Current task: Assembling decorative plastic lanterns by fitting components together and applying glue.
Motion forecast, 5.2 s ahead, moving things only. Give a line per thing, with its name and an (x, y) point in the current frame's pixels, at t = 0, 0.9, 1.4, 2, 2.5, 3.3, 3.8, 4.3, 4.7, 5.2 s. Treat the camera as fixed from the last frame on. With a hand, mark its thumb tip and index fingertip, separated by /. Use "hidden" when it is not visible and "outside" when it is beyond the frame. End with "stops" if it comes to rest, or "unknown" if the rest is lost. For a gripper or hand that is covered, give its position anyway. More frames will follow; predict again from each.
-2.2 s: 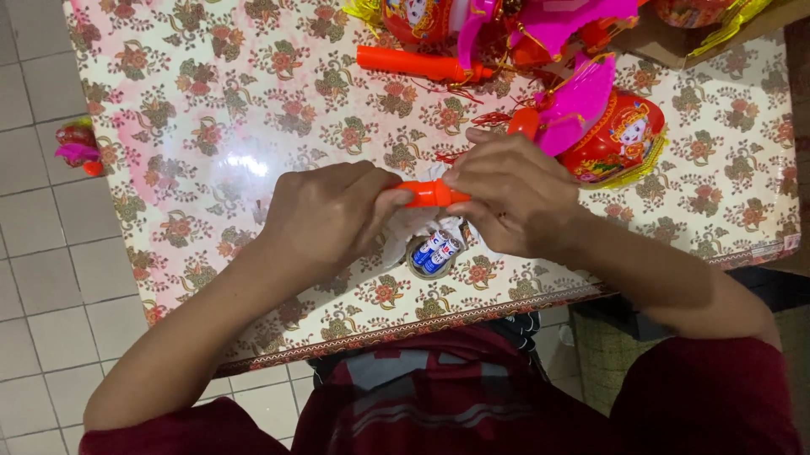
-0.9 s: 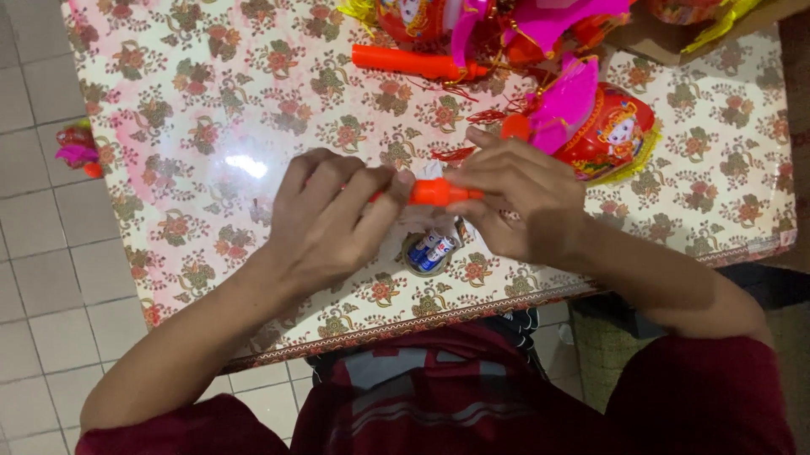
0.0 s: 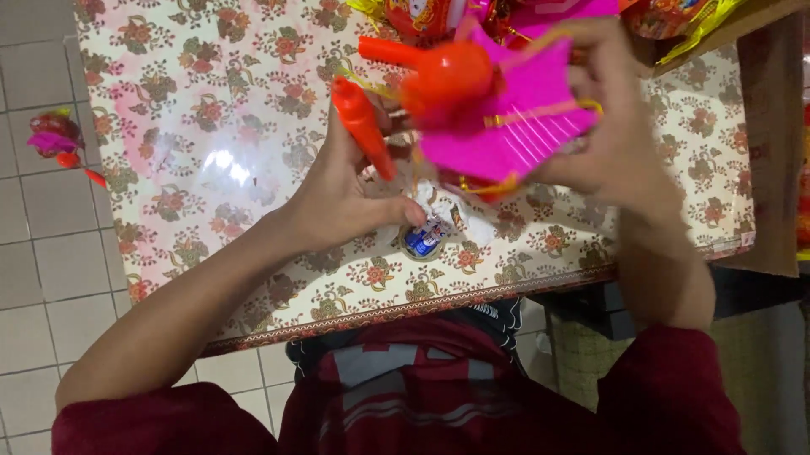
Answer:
red plastic lantern with pink roof and orange handle: (500, 120) (357, 72) (371, 78) (367, 66) (384, 83) (388, 86) (365, 89) (417, 123) (437, 144) (438, 113)
crumpled white tissue: (443, 209) (437, 155) (470, 161) (359, 132) (403, 123) (487, 104) (446, 130) (505, 132) (513, 97) (524, 80)
left hand: (424, 210)/(397, 102) (307, 77)/(294, 59) (337, 88)/(327, 65) (328, 92)/(343, 104) (355, 108)/(366, 118) (361, 105)/(356, 76) (331, 133)/(353, 62) (413, 173)/(396, 135) (422, 183)/(413, 137) (432, 183)/(384, 102)
right hand: (492, 172)/(538, 47) (452, 143)/(453, 143) (474, 187)/(465, 178) (352, 161)/(341, 175) (420, 122)/(432, 102) (494, 145)/(482, 119) (463, 146)/(449, 141) (471, 147)/(495, 65) (494, 132)/(512, 94) (493, 119)/(493, 99)

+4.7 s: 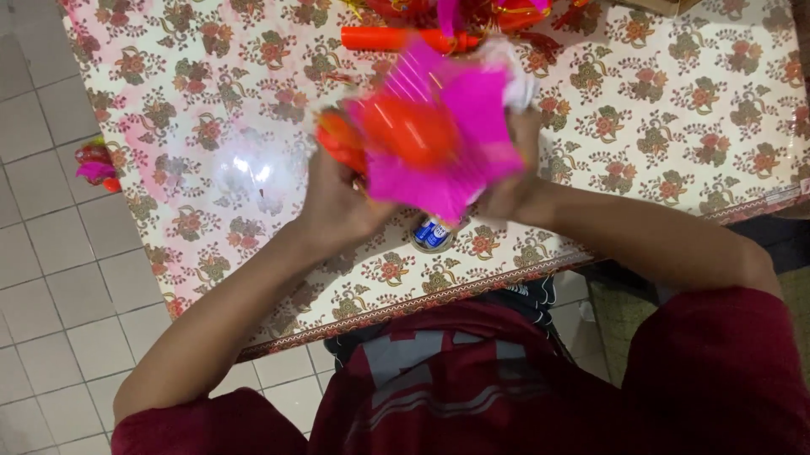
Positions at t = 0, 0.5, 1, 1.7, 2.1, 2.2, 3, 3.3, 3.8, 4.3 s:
red plastic lantern with pink roof and orange handle: (433, 139) (428, 108) (409, 117) (375, 92) (377, 88) (379, 88) (371, 69) (377, 86) (391, 98) (390, 88)
crumpled white tissue: (509, 76) (516, 57) (514, 61) (442, 103) (438, 81) (440, 73) (443, 92) (475, 79) (468, 137) (480, 58)
left hand: (421, 183)/(405, 136) (427, 184)/(368, 107) (374, 186)/(366, 83) (388, 161)/(352, 91) (365, 150)/(342, 85) (367, 155)/(339, 93) (377, 160)/(324, 77) (357, 149)/(349, 72) (380, 169)/(331, 85) (369, 151)/(323, 70)
right hand: (494, 116)/(509, 71) (490, 103)/(488, 81) (539, 30)/(492, 38) (435, 114)/(474, 29) (459, 108)/(467, 98) (464, 118)/(476, 111) (438, 126)/(473, 68) (455, 115)/(469, 92) (448, 149)/(470, 113) (465, 81)/(457, 67)

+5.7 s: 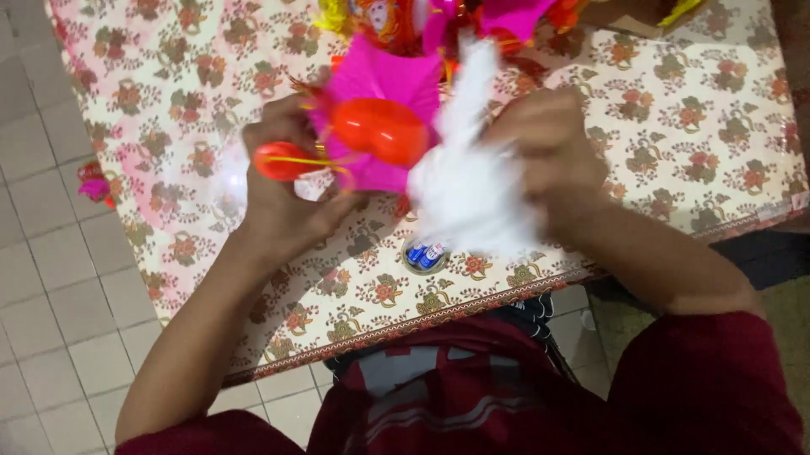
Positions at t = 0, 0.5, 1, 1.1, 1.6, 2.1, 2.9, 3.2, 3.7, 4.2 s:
red plastic lantern with pink roof and orange handle: (380, 124) (360, 111) (381, 133) (382, 136) (401, 169) (402, 196) (389, 139) (385, 130) (383, 130) (358, 111)
crumpled white tissue: (468, 183) (417, 170) (466, 125) (467, 125) (455, 130) (452, 164) (481, 48) (453, 157) (435, 171) (423, 187)
left hand: (369, 183)/(317, 137) (352, 160)/(291, 117) (366, 199)/(328, 171) (363, 200)/(328, 175) (382, 214)/(347, 206) (396, 229)/(374, 210) (403, 188)/(315, 88) (415, 193)/(334, 104) (409, 180)/(332, 109) (359, 159)/(273, 84)
right hand: (473, 92)/(485, 92) (422, 171)/(443, 162) (441, 149)/(470, 85) (440, 143)/(463, 98) (444, 152)/(460, 119) (442, 183)/(465, 166) (508, 76)/(513, 74) (447, 149)/(463, 149) (445, 155)/(456, 154) (446, 190)/(455, 172)

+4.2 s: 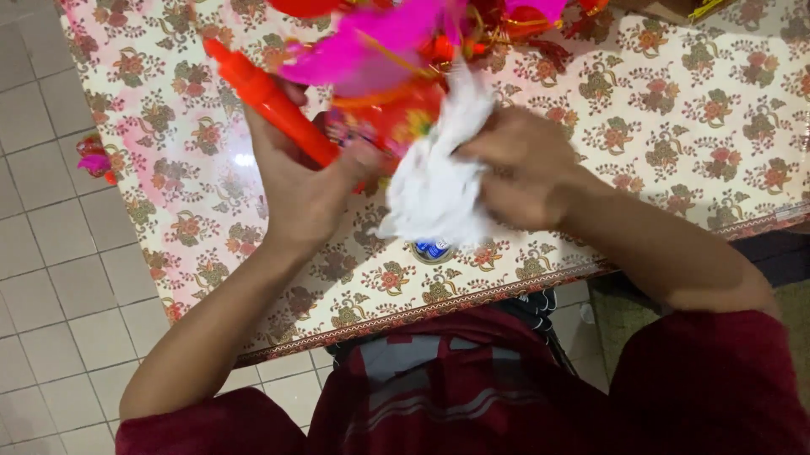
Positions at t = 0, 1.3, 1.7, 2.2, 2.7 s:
red plastic lantern with pink roof and orange handle: (380, 95) (415, 123) (397, 109) (361, 96) (342, 90)
crumpled white tissue: (438, 177) (529, 81) (503, 69) (453, 57) (426, 67)
left hand: (380, 145)/(292, 63) (412, 199)/(324, 81) (385, 177)/(306, 72) (347, 178)/(269, 71) (287, 130)/(233, 80)
right hand: (462, 181)/(472, 163) (501, 133)/(485, 124) (488, 143)/(456, 150) (467, 126)/(447, 130) (439, 128)/(428, 123)

